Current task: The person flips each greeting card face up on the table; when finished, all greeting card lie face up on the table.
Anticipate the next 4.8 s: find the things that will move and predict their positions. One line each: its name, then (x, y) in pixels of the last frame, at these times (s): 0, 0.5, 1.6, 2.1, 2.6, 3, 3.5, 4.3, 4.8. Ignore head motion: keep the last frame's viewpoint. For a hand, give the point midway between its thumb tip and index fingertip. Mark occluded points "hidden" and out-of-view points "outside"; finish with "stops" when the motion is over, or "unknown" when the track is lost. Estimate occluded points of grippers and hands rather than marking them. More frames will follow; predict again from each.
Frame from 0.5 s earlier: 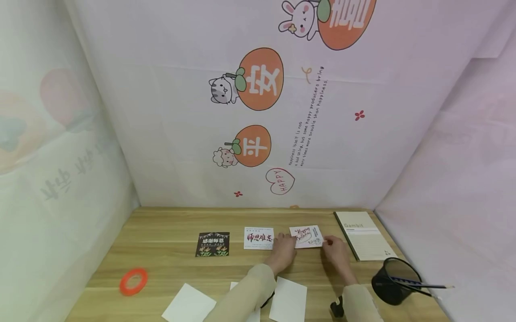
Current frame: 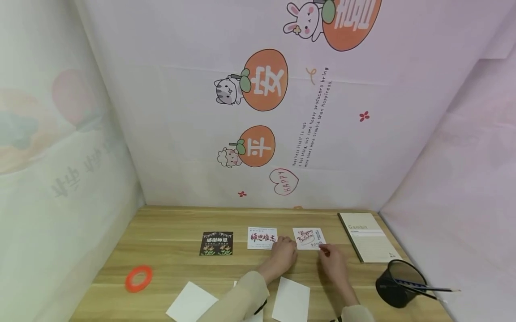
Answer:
left hand: (300, 251) (293, 270) (284, 308) (283, 306) (284, 305) (285, 306) (286, 305) (288, 308) (292, 312)
right hand: (326, 249) (321, 267) (310, 284) (308, 286) (306, 289) (305, 290) (305, 290) (308, 290) (312, 290)

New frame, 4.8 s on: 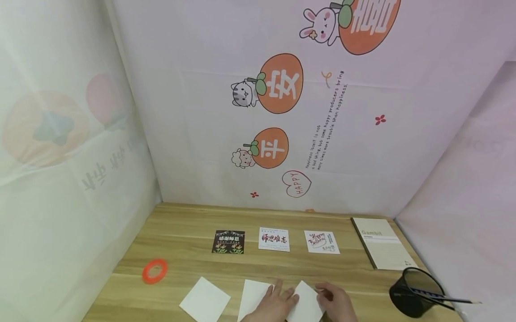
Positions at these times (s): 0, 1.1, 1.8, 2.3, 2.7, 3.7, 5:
white card with bold red Chinese birthday greeting: (306, 303) (308, 293) (304, 281) (306, 280) (306, 282) (326, 286) (336, 292)
left hand: (302, 313) (296, 303) (295, 284) (294, 280) (295, 277) (315, 290) (325, 306)
right hand: (323, 293) (327, 288) (326, 277) (328, 279) (330, 281) (351, 284) (357, 285)

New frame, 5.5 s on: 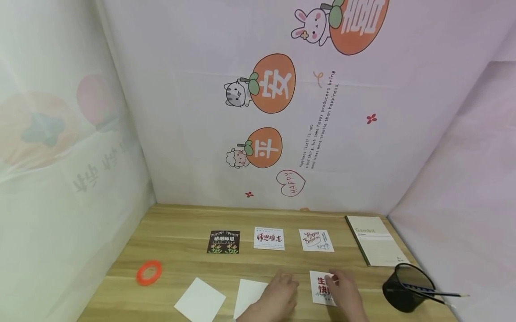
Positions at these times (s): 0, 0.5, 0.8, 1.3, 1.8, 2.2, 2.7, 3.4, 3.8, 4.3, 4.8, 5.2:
peach greeting card: (250, 297) (250, 297) (250, 297) (250, 297) (250, 297) (253, 301) (253, 298) (252, 297) (255, 297) (260, 294) (262, 290) (263, 286)
left hand: (301, 294) (271, 302) (258, 306) (246, 310) (248, 310) (253, 310) (254, 311) (251, 310) (254, 311) (253, 305) (253, 299) (253, 298)
right hand: (334, 276) (310, 276) (293, 280) (275, 288) (268, 290) (268, 291) (267, 291) (272, 287) (276, 288) (282, 285) (285, 279) (285, 277)

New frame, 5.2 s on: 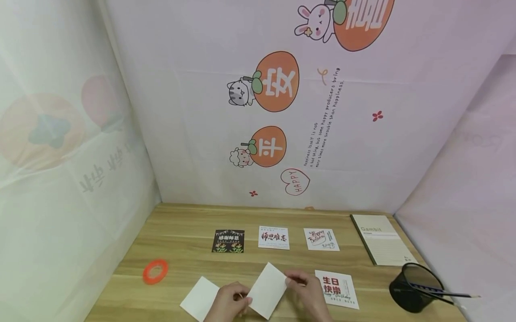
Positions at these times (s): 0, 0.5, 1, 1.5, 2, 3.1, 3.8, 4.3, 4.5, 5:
peach greeting card: (267, 290) (268, 285) (270, 283) (270, 282) (271, 282) (277, 278) stops
left hand: (258, 298) (257, 292) (258, 293) (256, 286) (258, 287) (266, 287) (269, 289) (268, 289) (266, 289) (238, 289)
right hand: (290, 277) (291, 277) (294, 274) (295, 273) (296, 272) (301, 268) (300, 267) (297, 266) (292, 267) (278, 270)

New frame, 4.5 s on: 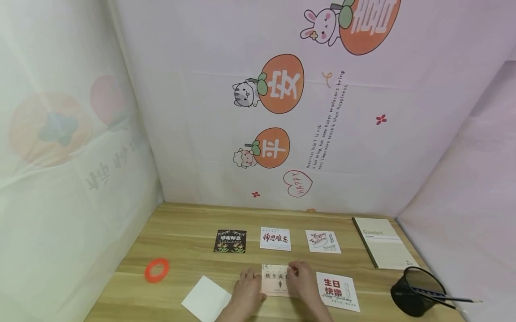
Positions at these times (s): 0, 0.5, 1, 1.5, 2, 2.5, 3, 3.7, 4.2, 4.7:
left hand: (267, 289) (240, 289) (214, 301) (208, 303) (204, 302) (207, 301) stops
right hand: (294, 268) (280, 271) (261, 281) (243, 296) (237, 299) (234, 302) (235, 302) (236, 296) (234, 300) (234, 303)

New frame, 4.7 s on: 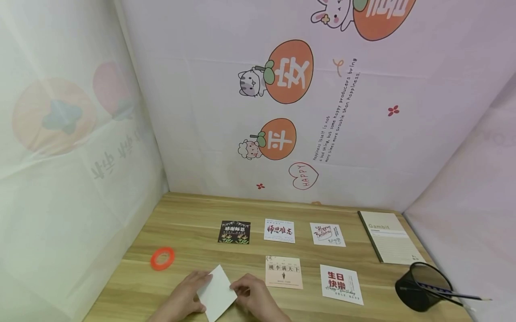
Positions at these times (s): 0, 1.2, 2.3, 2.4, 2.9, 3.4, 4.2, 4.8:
white card with colorful cake drawing: (217, 293) (218, 279) (224, 274) (224, 274) (224, 275) (230, 274) (231, 270) (230, 269)
left hand: (213, 293) (208, 280) (212, 274) (212, 273) (210, 267) (217, 265) (225, 276) (222, 276)
right hand: (238, 295) (242, 283) (248, 274) (248, 274) (249, 276) (254, 281) (255, 277) (253, 276)

